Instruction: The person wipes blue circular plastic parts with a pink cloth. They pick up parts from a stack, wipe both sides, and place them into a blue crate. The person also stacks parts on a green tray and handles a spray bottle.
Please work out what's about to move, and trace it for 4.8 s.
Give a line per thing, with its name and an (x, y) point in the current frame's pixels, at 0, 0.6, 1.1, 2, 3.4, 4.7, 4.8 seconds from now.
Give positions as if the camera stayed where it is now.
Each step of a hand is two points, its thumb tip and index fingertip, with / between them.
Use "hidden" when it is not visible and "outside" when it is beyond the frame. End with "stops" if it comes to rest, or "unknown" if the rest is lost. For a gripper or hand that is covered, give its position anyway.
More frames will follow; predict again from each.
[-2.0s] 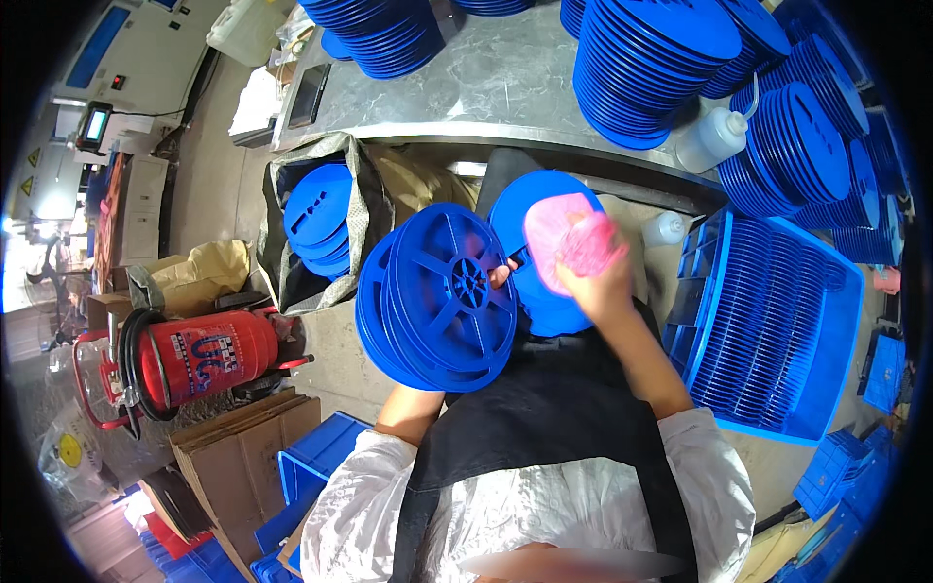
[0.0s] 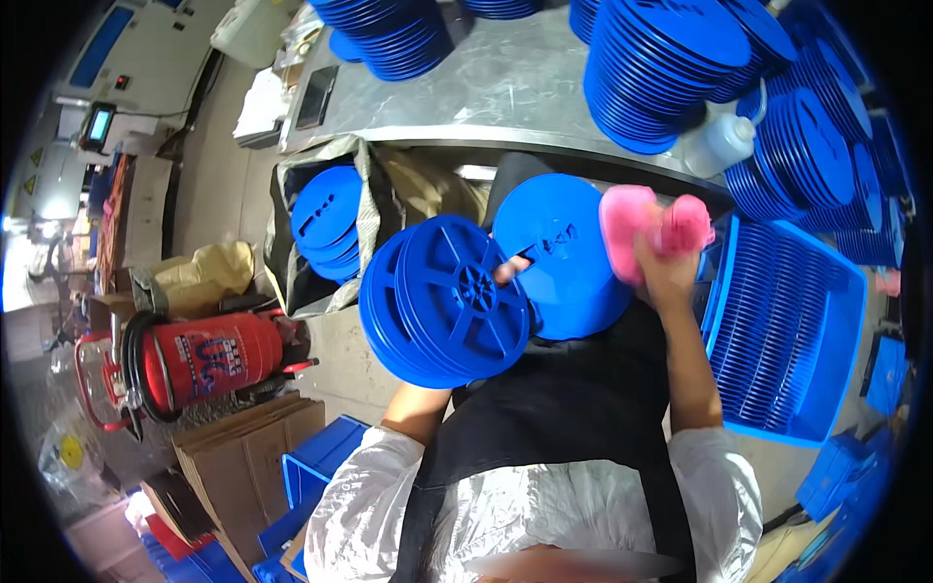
pink cloth bundle: (646, 230) (551, 192) (649, 224) (494, 281) (611, 255) (662, 251) (666, 248)
stack of blue plastic discs: hidden hidden hidden (433, 329) (433, 299) (456, 92) (452, 101)
blue plastic disc: hidden hidden hidden hidden hidden (417, 101) (443, 104)
right hand: (629, 240)/(640, 219) (540, 226)/(545, 199) (643, 227)/(643, 209) (493, 298)/(491, 253) (611, 269)/(614, 245) (684, 236)/(661, 216) (693, 232)/(670, 212)

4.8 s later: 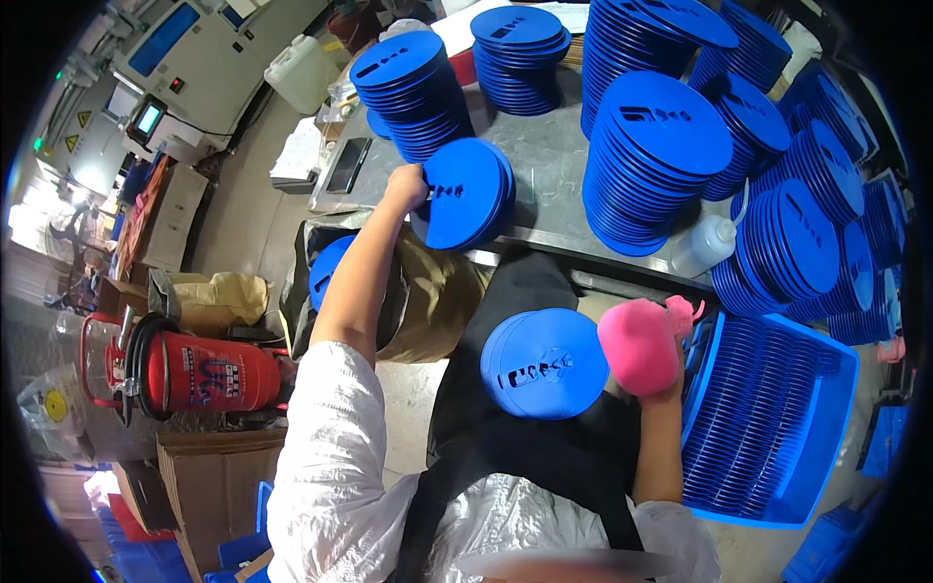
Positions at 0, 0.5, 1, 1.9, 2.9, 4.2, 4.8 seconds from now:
pink cloth bundle: (641, 344) (631, 351) (669, 360) (564, 376) (522, 330) (503, 353) (564, 339)
blue plastic disc: (458, 192) (474, 183) (422, 211) (345, 269) stops
stack of blue plastic discs: (545, 363) (545, 363) (545, 363) (513, 363) (499, 334) (432, 352) (410, 374)
left hand: (422, 185)/(424, 180) (444, 189)/(442, 173) (388, 221)/(389, 200) (485, 370)/(471, 340) (474, 366)/(450, 324) (454, 334)/(459, 302) (457, 351)/(454, 341)
right hand: (669, 328)/(648, 310) (664, 324)/(637, 316) (693, 343)/(677, 326) (597, 349)/(569, 329) (519, 349)/(530, 319) (498, 368)/(505, 343) (555, 348)/(567, 315)

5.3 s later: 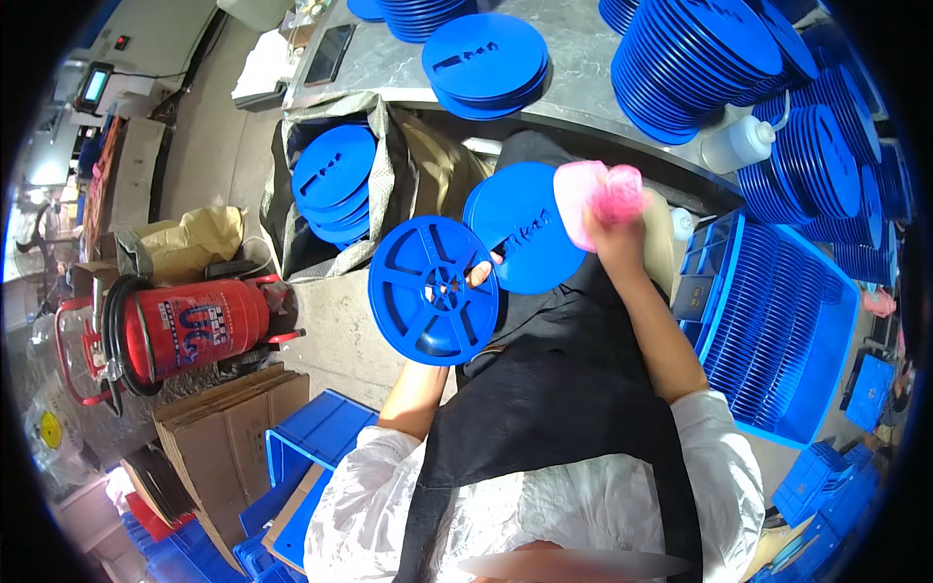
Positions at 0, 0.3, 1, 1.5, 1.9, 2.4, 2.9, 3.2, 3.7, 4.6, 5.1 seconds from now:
pink cloth bundle: (596, 201) (490, 260) (547, 238) (517, 245) (619, 208) (467, 115) (609, 212) (642, 221) (773, 206) (769, 173) (667, 204)
stack of blue plastic discs: (433, 290) (414, 307) (448, 261) (438, 279) (436, 297) (387, 339) (394, 149) (473, 58) (485, 44) stops
blue plastic disc: hidden hidden (539, 182) (521, 190) (521, 220) (372, 117) (329, 195) stops
stack of blue plastic discs: (711, 42) (711, 42) (711, 42) (711, 42) (711, 42) (711, 42) (711, 42) (711, 42) (711, 42) (693, 84) (557, 209)
left hand: (495, 261)/(489, 257) (488, 257)/(484, 256) (488, 247)/(477, 246) (487, 246)/(477, 240) (484, 261)/(477, 240) (405, 282)/(389, 252) (398, 121)/(386, 99) (418, 52)/(418, 53) (502, 5)/outside (624, 82)/(592, 31) (512, 245)/(480, 205)
right hand: (571, 215)/(580, 196) (510, 276)/(497, 252) (561, 247)/(569, 218) (515, 259)/(521, 222) (643, 197)/(623, 184) (493, 95)/(465, 63) (643, 184)/(590, 168) (673, 199)/(629, 180) (788, 187)/(762, 146) (809, 177)/(777, 113) (693, 209)/(668, 173)

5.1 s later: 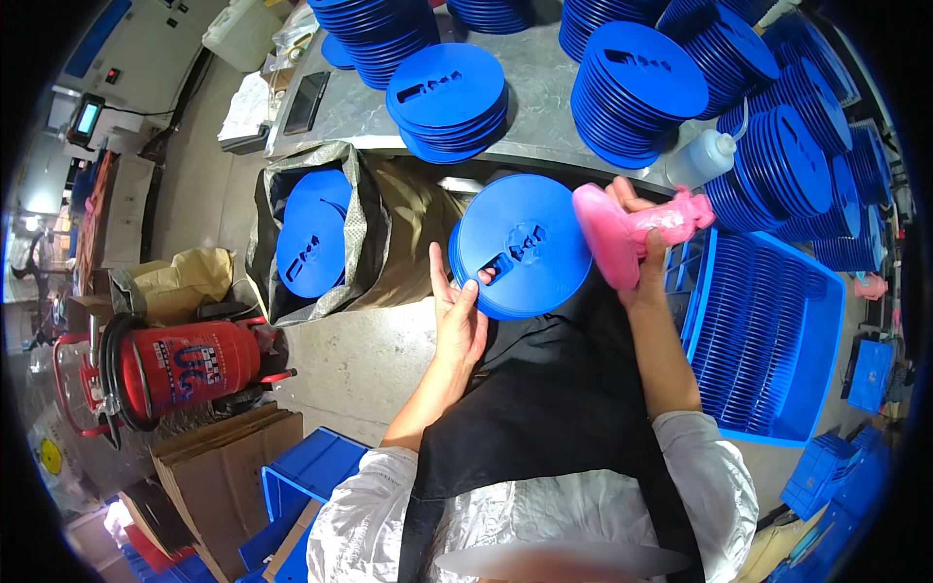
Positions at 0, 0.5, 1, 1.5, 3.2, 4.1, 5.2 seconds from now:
pink cloth bundle: (627, 230) (589, 217) (579, 259) (530, 289) (605, 231) (555, 281) (584, 230)
stack of blue plastic discs: (522, 245) (516, 255) (508, 249) (436, 272) (415, 318) (420, 308) (407, 324)
left hand: (479, 283)/(449, 246) (480, 289)/(458, 250) (473, 284)/(454, 247) (456, 252)/(474, 232) (485, 278)/(465, 238) (473, 271)/(449, 236) (470, 284)/(455, 251)
right hand: (652, 233)/(627, 199) (565, 230)/(574, 210) (573, 272)/(584, 244) (522, 314)/(536, 283) (599, 230)/(604, 212) (547, 291)/(553, 253) (575, 237)/(583, 209)

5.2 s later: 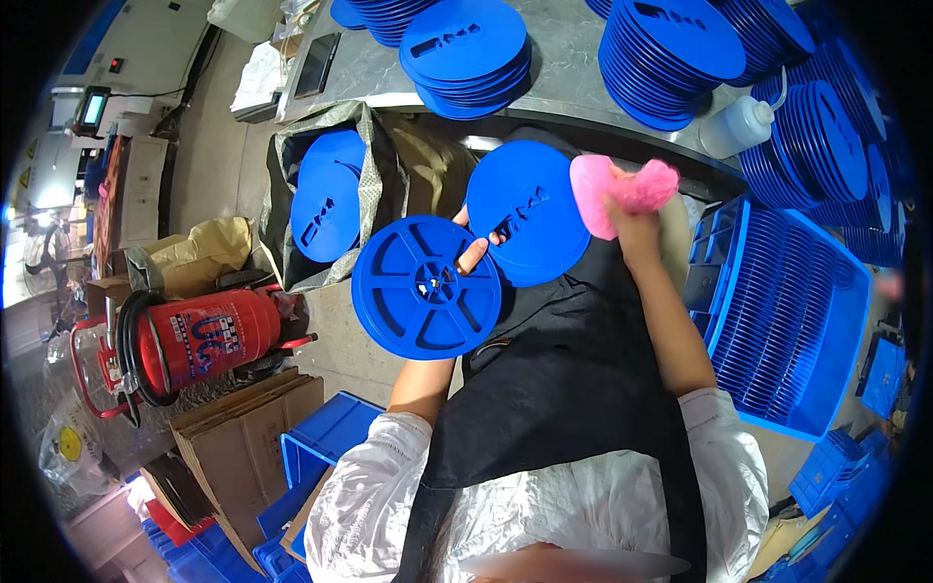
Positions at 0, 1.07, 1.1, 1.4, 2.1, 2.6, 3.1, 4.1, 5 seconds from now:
pink cloth bundle: (615, 192) (622, 192) (619, 183) (553, 263) (599, 213) (521, 295) (578, 241) (538, 269) (502, 319)
stack of blue plastic discs: (427, 287) (433, 276) (430, 277) (432, 292) (434, 286) (432, 265) (427, 287) (420, 298) (430, 281)
left hand: (494, 245)/(479, 211) (498, 238)/(492, 224) (500, 242)/(492, 230) (522, 262)/(512, 252) (504, 243)/(496, 232) (487, 205)/(480, 196) (482, 243)/(479, 231) (487, 255)/(485, 241) (471, 252)/(475, 228)
right hand: (606, 199)/(615, 171) (599, 205)/(612, 188) (609, 184)/(624, 175) (561, 276)/(560, 249) (592, 223)/(597, 202) (513, 317)/(523, 274) (569, 261)/(577, 215) (553, 282)/(542, 266) (499, 345)/(497, 298)

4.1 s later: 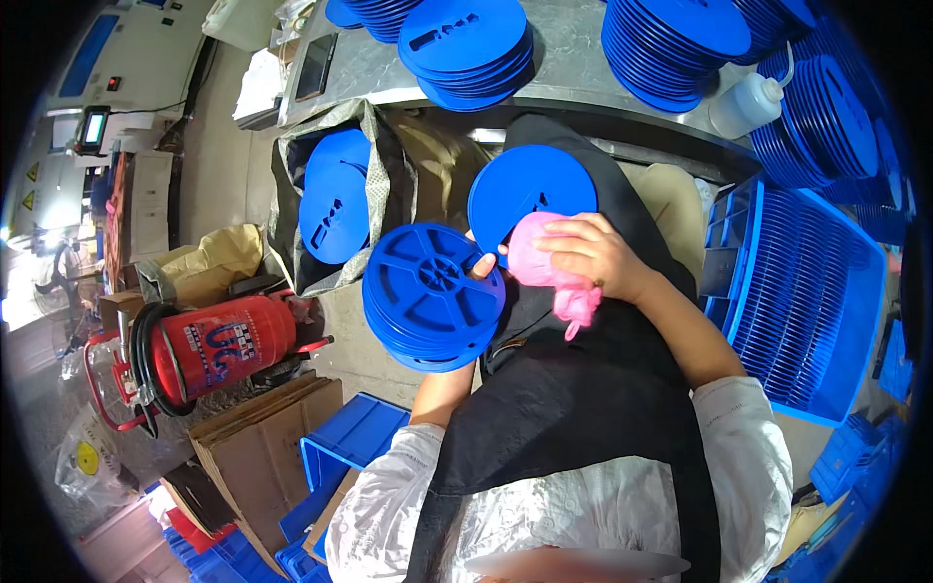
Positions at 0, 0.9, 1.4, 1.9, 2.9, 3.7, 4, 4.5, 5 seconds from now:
pink cloth bundle: (554, 259) (522, 313) (604, 211) (593, 165) (557, 232) (592, 63) (583, 65) stops
stack of blue plastic discs: (434, 296) (444, 278) (444, 291) (445, 297) (452, 261) (411, 233) (395, 220) (510, 204) (548, 227)
left hand: (501, 248)/(498, 234) (484, 246)/(487, 220) (469, 254)/(486, 222) (482, 247)/(487, 224) (475, 227)/(491, 207) (414, 194)/(499, 176) (468, 204)/(486, 162) (484, 212)/(470, 192) (521, 263)/(485, 208)
right hand: (570, 272)/(558, 256) (518, 340)/(513, 291) (591, 229)/(607, 195) (578, 178)/(587, 150) (548, 241)/(553, 211) (573, 74)/(605, 59) (577, 88)/(611, 57) (680, 174)/(592, 142) (628, 199)/(592, 181)

